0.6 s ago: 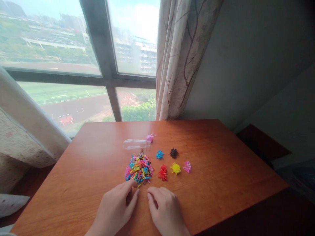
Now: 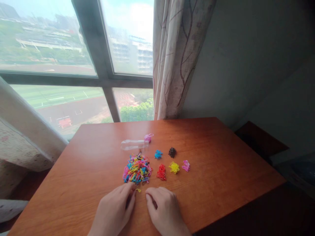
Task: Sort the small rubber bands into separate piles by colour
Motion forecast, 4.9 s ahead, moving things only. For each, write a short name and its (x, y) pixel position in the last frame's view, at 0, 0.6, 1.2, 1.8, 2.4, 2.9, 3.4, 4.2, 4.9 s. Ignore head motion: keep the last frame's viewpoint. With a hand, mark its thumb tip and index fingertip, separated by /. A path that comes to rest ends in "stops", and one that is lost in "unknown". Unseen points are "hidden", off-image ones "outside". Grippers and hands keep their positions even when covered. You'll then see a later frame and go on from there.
yellow rubber band: (138, 190) (151, 182) (174, 166) hidden hidden hidden hidden hidden hidden
blue rubber band: hidden hidden hidden hidden hidden hidden (148, 178) (148, 171) (161, 155)
left hand: (132, 192)/(135, 192) (145, 182)/(148, 185) (171, 165)/(173, 167) (159, 169)/(161, 172) (133, 188)/(133, 191) (134, 189)/(137, 191) (134, 190)/(137, 190) (134, 190)/(138, 190) (133, 191)/(137, 193)
right hand: (151, 196)/(146, 199) (152, 197)/(148, 201) (153, 201)/(148, 202) (152, 197)/(148, 200) (152, 190)/(148, 188) (152, 183)/(148, 180) (152, 182)/(149, 182) (150, 172)/(148, 175) (163, 156)/(161, 155)

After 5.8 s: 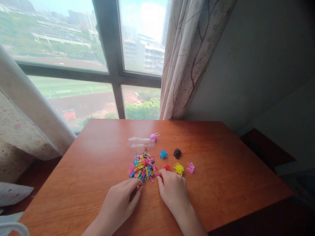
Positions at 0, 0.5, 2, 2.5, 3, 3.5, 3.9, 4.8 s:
blue rubber band: hidden hidden hidden hidden (139, 178) (145, 172) (147, 173) (164, 153)
left hand: (139, 188)/(142, 190) (139, 188)/(142, 190) (138, 187)/(141, 186) (140, 182)/(140, 181) (138, 180)/(140, 176) (143, 176)/(145, 175) (143, 177)/(145, 178) (160, 152)/(161, 154)
right hand: (162, 176)/(160, 179) (162, 176)/(160, 180) (161, 185)/(157, 189) (154, 194)/(151, 198) (153, 194)/(149, 196) stops

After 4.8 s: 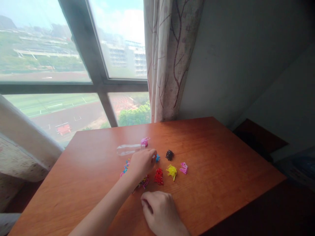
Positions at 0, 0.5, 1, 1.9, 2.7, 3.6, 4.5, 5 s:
pink rubber band: hidden hidden (145, 186) (145, 186) (142, 190) (185, 169) (184, 170) hidden
left hand: (153, 156)/(154, 159) (144, 166)/(144, 166) (132, 192)/(135, 191) (133, 196)/(137, 196) (134, 196)/(138, 197) (134, 196)/(138, 198) (132, 194)/(136, 193) (132, 195)/(136, 195)
right hand: (148, 203)/(143, 205) (148, 203)/(143, 205) (153, 192)/(148, 195) (152, 189)/(148, 188) (150, 192)/(145, 195) (187, 171)/(187, 173) (151, 193)/(147, 194) (146, 192)/(143, 192)

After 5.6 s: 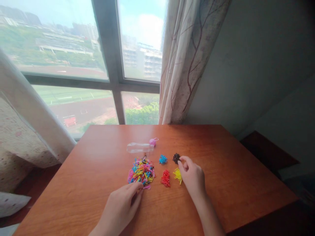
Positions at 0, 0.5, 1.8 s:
right hand: (179, 162)/(179, 162) (179, 163)/(177, 161) (158, 195)/(154, 198)

